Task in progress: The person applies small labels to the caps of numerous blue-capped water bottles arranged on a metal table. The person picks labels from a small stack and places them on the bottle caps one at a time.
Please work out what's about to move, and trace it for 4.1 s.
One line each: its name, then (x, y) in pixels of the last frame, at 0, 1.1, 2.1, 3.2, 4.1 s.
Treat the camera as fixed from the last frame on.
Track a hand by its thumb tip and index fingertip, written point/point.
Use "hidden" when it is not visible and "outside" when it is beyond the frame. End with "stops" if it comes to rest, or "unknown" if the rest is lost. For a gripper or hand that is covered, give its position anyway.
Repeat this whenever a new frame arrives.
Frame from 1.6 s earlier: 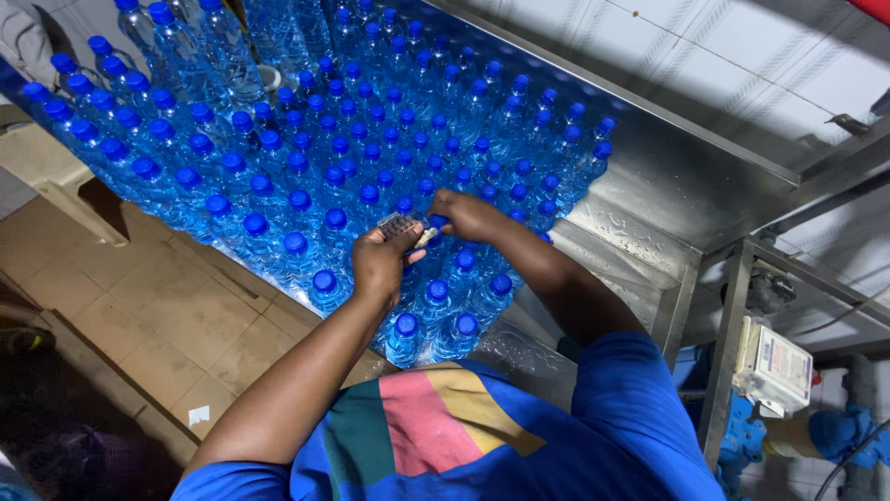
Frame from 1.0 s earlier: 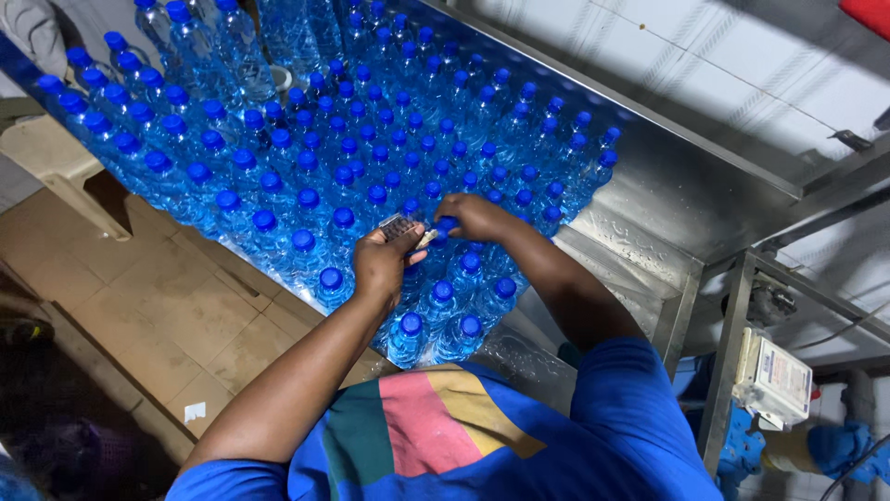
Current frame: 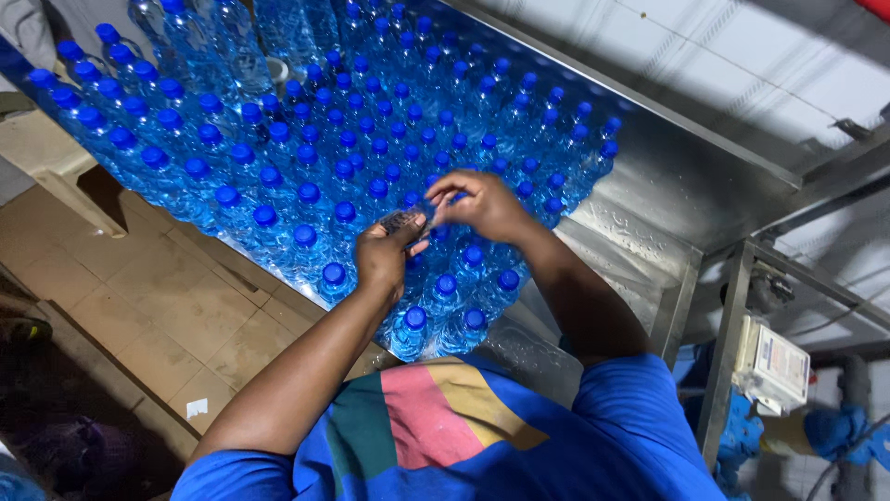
right hand: (435, 217)/(432, 201) (455, 192)/(451, 189) (428, 223)/(424, 203) (469, 166)/(463, 158) (460, 191)/(448, 164)

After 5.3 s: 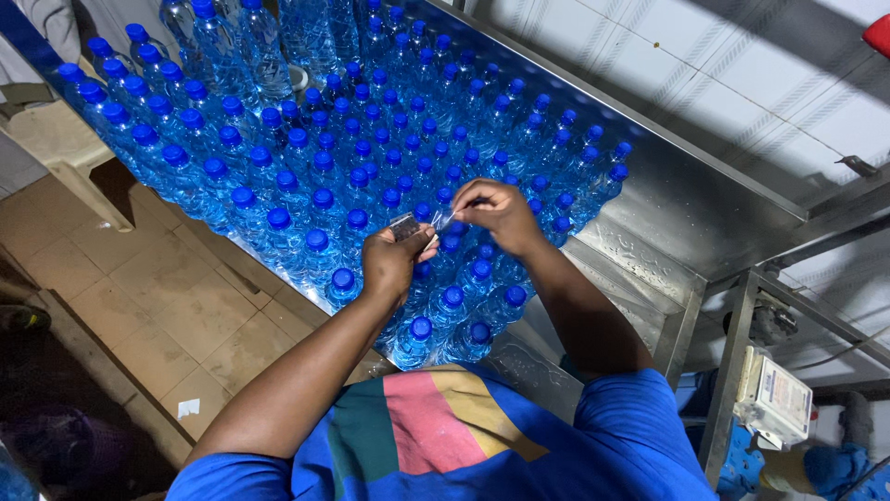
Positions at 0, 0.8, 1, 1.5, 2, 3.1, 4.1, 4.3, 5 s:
stack of small clear labels: (410, 230) (401, 231) (399, 233) (395, 233) (416, 271) (322, 266) (351, 206) (353, 208) (342, 187)
small clear label: (442, 218) (513, 148) (502, 149) hidden hidden hidden hidden hidden hidden
small clear label: hidden hidden hidden hidden hidden (321, 269) (439, 169) hidden hidden
left hand: (434, 234)/(433, 231) (418, 236)/(421, 232) (419, 242)/(418, 234) (404, 237)/(412, 229) (428, 279)/(434, 277) (334, 290)/(333, 294) (351, 212)/(366, 213) (353, 212)/(367, 214) (351, 195)/(355, 195)
right hand: (449, 225)/(451, 219) (497, 150)/(492, 145) (493, 150)/(489, 151) (470, 168)/(485, 142) (530, 280)/(523, 300) (322, 285)/(321, 276) (418, 180)/(426, 168) (420, 203)/(417, 182) (357, 186)/(355, 177)

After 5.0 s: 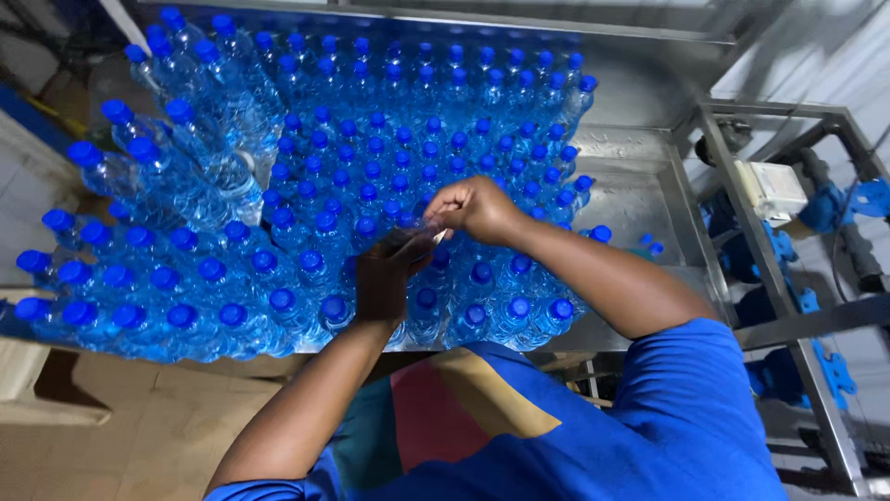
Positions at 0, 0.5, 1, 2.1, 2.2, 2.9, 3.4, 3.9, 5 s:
stack of small clear labels: (414, 238) (400, 239) (403, 237) (393, 232) (394, 231) (380, 227) stops
small clear label: (430, 224) (431, 242) (466, 199) hidden hidden hidden hidden hidden hidden
small clear label: hidden hidden hidden hidden (411, 223) (417, 210) (466, 154) (455, 147) hidden
left hand: (429, 240)/(429, 238) (423, 246)/(422, 245) (421, 245)/(421, 244) (411, 236)/(408, 240) (414, 236)/(410, 238) (403, 232)/(404, 231) (397, 237)/(402, 237) (398, 240)/(402, 238) (392, 231)/(396, 228)
right hand: (428, 229)/(422, 222) (453, 236)/(431, 231) (452, 215)/(457, 210) (421, 219)/(414, 199) (410, 243)/(404, 222) (437, 200)/(415, 195) (450, 161)/(446, 157) (441, 156)/(441, 147) (397, 225)/(392, 218)

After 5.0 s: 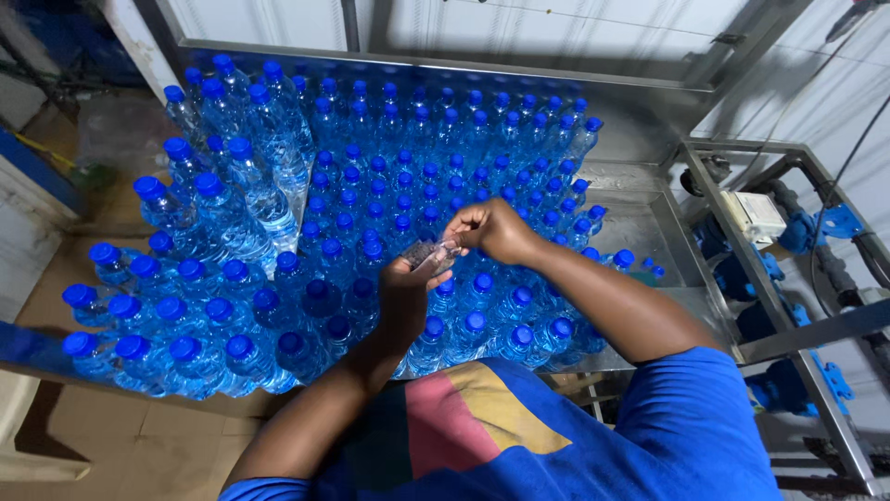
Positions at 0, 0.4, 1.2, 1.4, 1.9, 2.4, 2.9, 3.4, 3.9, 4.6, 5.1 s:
stack of small clear labels: (428, 257) (423, 263) (404, 272) (405, 272) (410, 277) (414, 277) (423, 272) (452, 306) (424, 311) (409, 274) (409, 270)
small clear label: (448, 245) (445, 262) (484, 164) (483, 163) hidden hidden hidden hidden hidden hidden hidden
small clear label: hidden hidden hidden hidden hidden hidden hidden (473, 310) (451, 312) (471, 219) hidden
left hand: (445, 256)/(446, 253) (440, 268)/(441, 263) (420, 261)/(420, 266) (419, 265)/(421, 270) (423, 272)/(424, 274) (425, 271)/(428, 270) (432, 276)/(441, 271) (465, 319)/(469, 315) (434, 324)/(439, 322) (426, 283)/(429, 279) (423, 278)/(428, 275)
right hand: (447, 250)/(443, 244) (451, 273)/(449, 269) (469, 165)/(467, 161) (472, 167)/(470, 159) (467, 176)/(462, 170) (465, 189)/(459, 169) (465, 252)/(458, 227) (470, 316)/(474, 309) (455, 318)/(453, 312) (450, 228)/(453, 223) (450, 250)/(448, 227)

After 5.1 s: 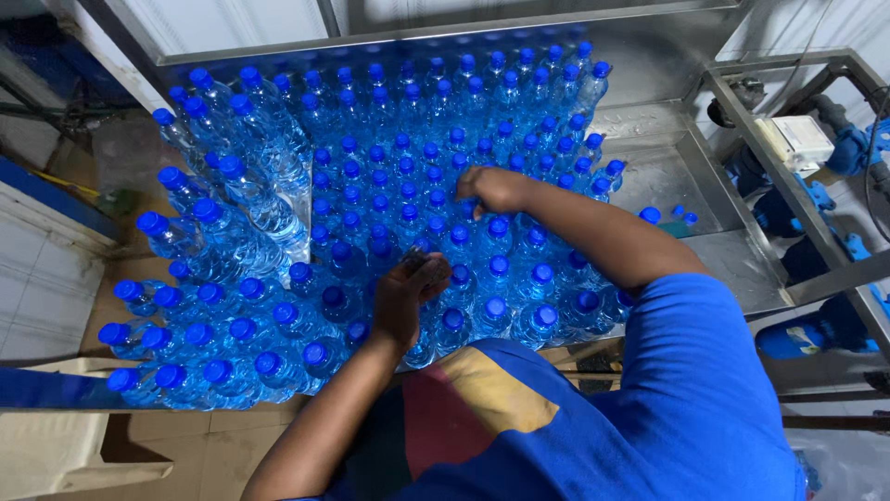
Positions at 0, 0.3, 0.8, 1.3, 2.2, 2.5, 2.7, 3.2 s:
stack of small clear labels: (421, 262) (416, 257) (407, 259) (407, 269) (399, 270) (405, 270) (405, 268) (395, 261)
small clear label: hidden hidden (423, 247) (429, 262) (455, 160) hidden hidden hidden
left hand: (437, 268)/(442, 263) (421, 262)/(429, 255) (419, 259)/(420, 258) (423, 268)/(427, 264) (413, 268)/(415, 263) (419, 265)/(421, 260) (421, 263)/(422, 260) (399, 259)/(404, 256)
right hand: (461, 232)/(455, 209) (461, 232)/(451, 214) (425, 249)/(417, 245) (437, 266)/(425, 264) (448, 176)/(444, 168) (450, 190)/(440, 188) (452, 203)/(444, 188) (414, 216)/(405, 205)

